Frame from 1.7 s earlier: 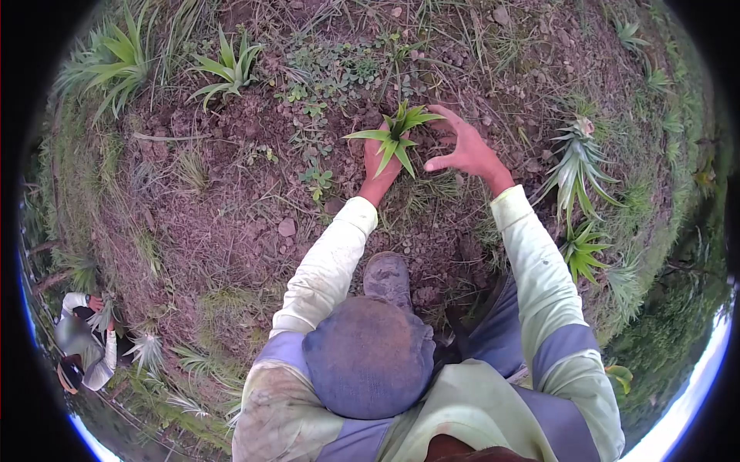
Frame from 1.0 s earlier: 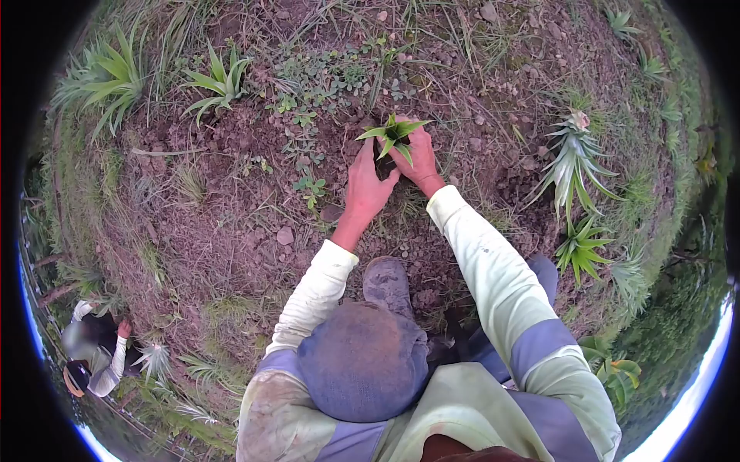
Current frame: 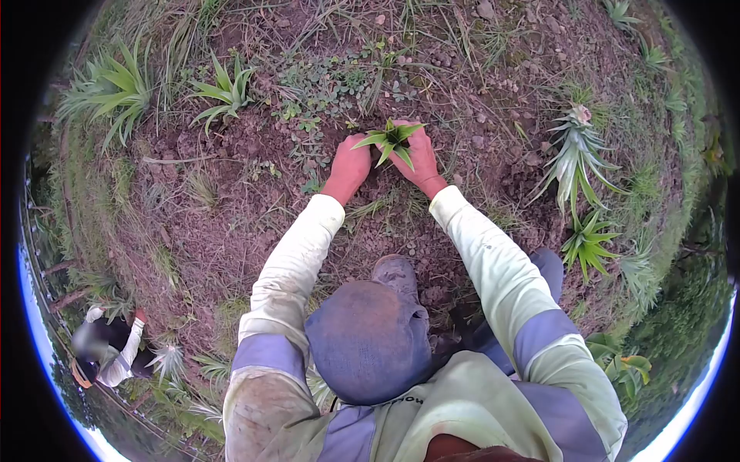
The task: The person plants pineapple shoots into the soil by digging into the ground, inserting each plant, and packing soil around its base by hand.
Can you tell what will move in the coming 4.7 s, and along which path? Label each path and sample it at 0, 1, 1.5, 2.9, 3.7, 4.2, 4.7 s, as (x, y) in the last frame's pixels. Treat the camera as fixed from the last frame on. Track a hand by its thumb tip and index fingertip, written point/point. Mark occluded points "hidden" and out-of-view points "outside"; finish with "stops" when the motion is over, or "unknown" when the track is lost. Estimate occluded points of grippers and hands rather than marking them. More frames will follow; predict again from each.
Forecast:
small green pineapple shoot: (392, 139) (394, 145) (418, 140) stops
large pale-green pineapple shoot: (577, 151) (577, 151) (577, 155) (624, 202) (618, 142) (632, 148) (612, 123)
left hand: (369, 144)/(373, 140) (381, 163)/(382, 148) (383, 192)/(377, 149) (599, 229)/(622, 190) (607, 178)/(603, 150) (633, 183)/(613, 141) (616, 183)/(594, 129)
right hand: (382, 146)/(394, 122) (449, 292)/(446, 283) (556, 173)/(553, 177) (718, 262)/(698, 249) (627, 217)/(610, 198) (628, 205)/(621, 194) (603, 205)/(613, 202)

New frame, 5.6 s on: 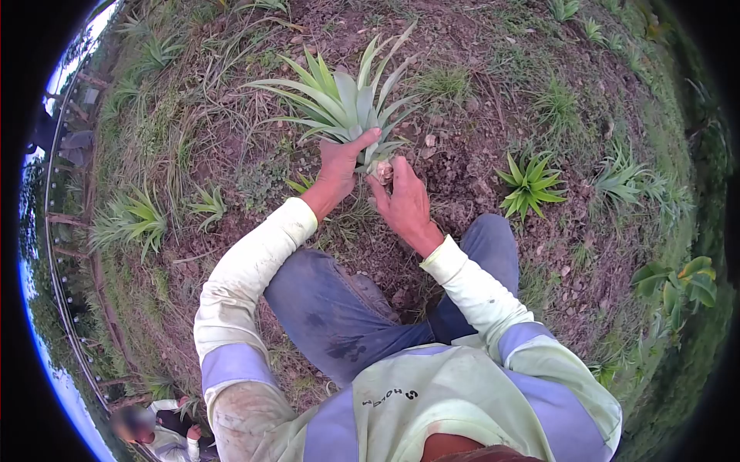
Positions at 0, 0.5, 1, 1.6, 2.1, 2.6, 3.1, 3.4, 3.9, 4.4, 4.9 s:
large pale-green pineapple shoot: (356, 119) (367, 127) (357, 122) (377, 127) (384, 124) (388, 128) (383, 132) (399, 124) (425, 126) (436, 137) (455, 163)
left hand: (380, 134)/(365, 117) (388, 140)/(373, 122) (376, 128)/(361, 113) (393, 158)/(389, 136) (402, 164)/(400, 141) (402, 170)/(401, 149) (403, 152)/(396, 138) (417, 140)/(409, 126) (442, 142)/(432, 130) (449, 153)/(438, 142) (455, 170)/(450, 151)
right hand: (373, 179)/(391, 168) (381, 190)/(399, 180) (393, 168)/(404, 152) (370, 149)/(379, 106) (371, 152)/(385, 103) (376, 151)/(392, 107) (435, 182)/(444, 155) (428, 193)/(442, 171) (427, 207)/(435, 188) (419, 200)/(430, 192) (432, 209)/(437, 191)

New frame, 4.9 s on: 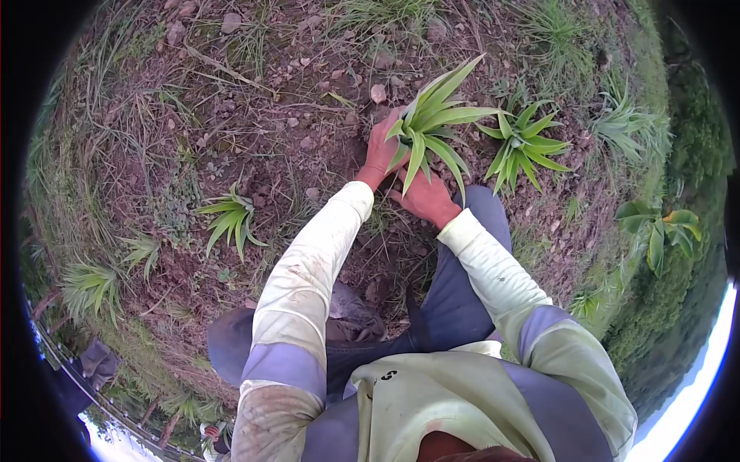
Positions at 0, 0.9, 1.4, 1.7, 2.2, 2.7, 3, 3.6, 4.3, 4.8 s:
large pale-green pineapple shoot: (419, 127) (405, 133) (403, 135) stops
left hand: (419, 136)/(409, 110) (409, 145)/(403, 132) (383, 137)/(393, 137) (377, 129)/(390, 129) (376, 132)/(389, 130) (388, 134)/(393, 130) (391, 135)/(396, 129) (383, 133)/(390, 128) (387, 132)/(391, 128) (381, 131)/(390, 129)
right hand: (393, 195)/(397, 166) (393, 177)/(402, 151) (403, 224)/(419, 182) (408, 196)/(412, 157) (424, 165)/(426, 156) (433, 130)/(440, 131) (430, 129)/(442, 125) (435, 145)/(442, 139) (430, 149)/(436, 134) (430, 150)/(435, 135)

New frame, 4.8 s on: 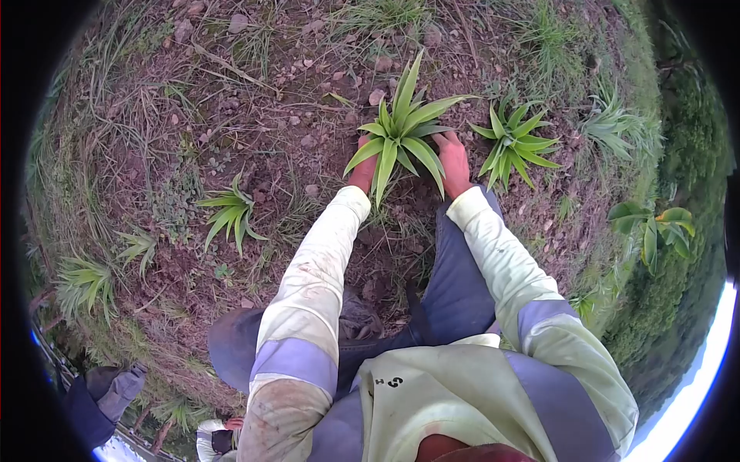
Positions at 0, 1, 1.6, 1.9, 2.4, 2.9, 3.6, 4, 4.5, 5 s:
left hand: (379, 130)/(388, 129) (388, 140)/(392, 137) (403, 142)/(402, 134) (400, 147)/(391, 119) (406, 177)/(381, 146) (398, 188)/(385, 161) (390, 184)/(382, 162) (368, 167)/(360, 153) (373, 169)/(366, 141) (374, 168)/(354, 141)
right hand: (427, 148)/(431, 134) (378, 151)/(401, 110) (385, 133)/(404, 113) stops

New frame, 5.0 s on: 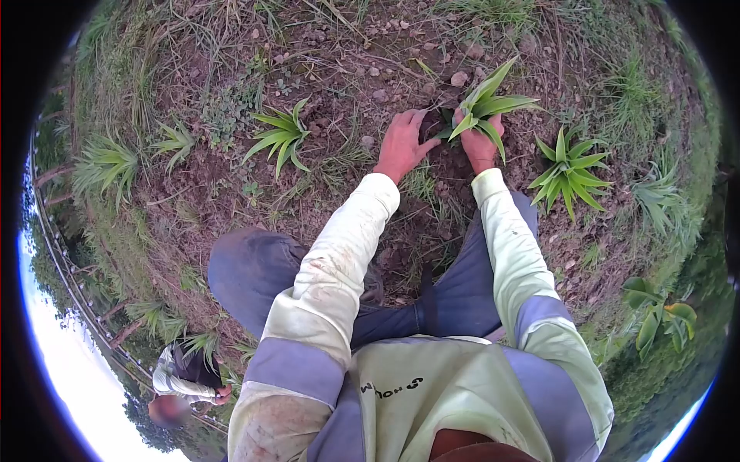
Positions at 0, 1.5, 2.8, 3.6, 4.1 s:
left hand: (435, 141)/(425, 110) (432, 219)/(412, 190) (440, 127)/(435, 112) (443, 125)/(436, 123) (440, 123)/(436, 123)

